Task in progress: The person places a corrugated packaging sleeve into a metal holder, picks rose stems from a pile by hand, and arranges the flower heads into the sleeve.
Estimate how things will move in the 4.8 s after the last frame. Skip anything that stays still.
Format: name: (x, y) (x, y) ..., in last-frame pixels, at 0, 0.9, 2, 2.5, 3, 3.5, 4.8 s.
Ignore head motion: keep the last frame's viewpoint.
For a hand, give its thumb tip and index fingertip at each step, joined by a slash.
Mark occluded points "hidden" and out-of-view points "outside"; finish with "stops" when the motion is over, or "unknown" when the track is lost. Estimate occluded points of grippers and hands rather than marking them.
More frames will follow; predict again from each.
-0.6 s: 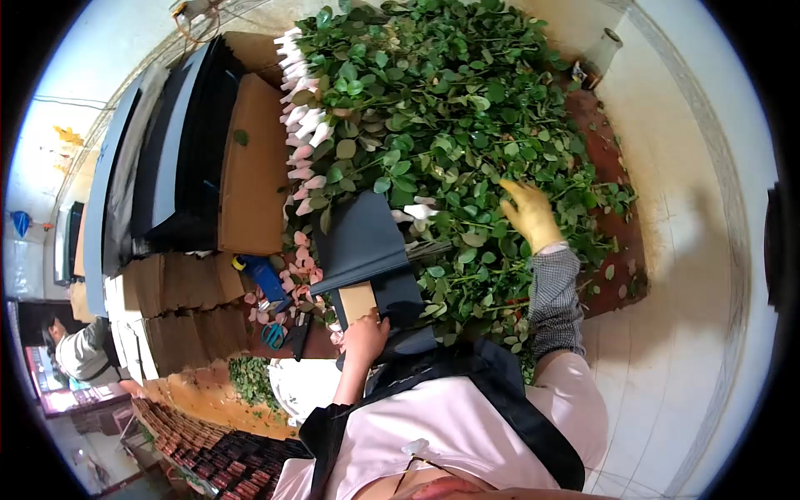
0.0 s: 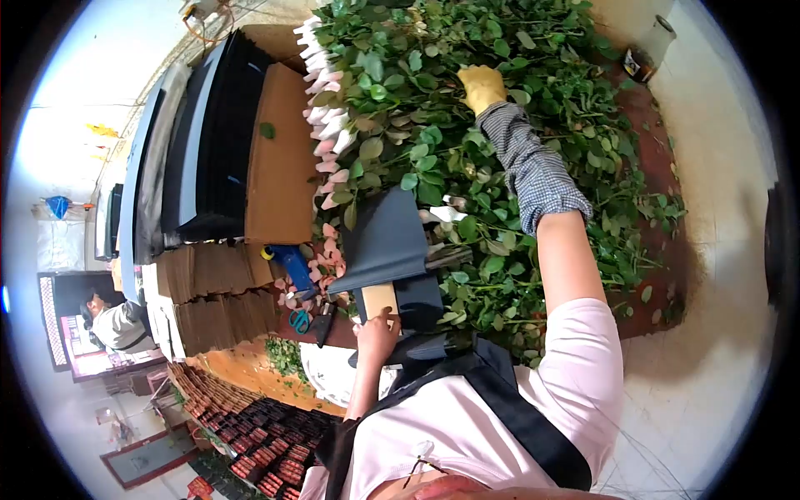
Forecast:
bunch of leafy rose stems: (438, 90) (449, 159) (460, 119) (448, 91) (490, 175) (477, 259) hidden
left hand: (396, 318)/(389, 310) (400, 318)/(392, 311) (401, 320)/(392, 312) (404, 319)/(393, 316) (406, 318)/(394, 314) (372, 307)/(379, 298) (310, 399)/(314, 376)
right hand: (471, 96)/(468, 81) (471, 182)/(476, 170) (499, 119)/(490, 100) (522, 83)/(504, 59) (554, 204)/(548, 171) (532, 342)/(526, 324) (401, 339)/(382, 322)

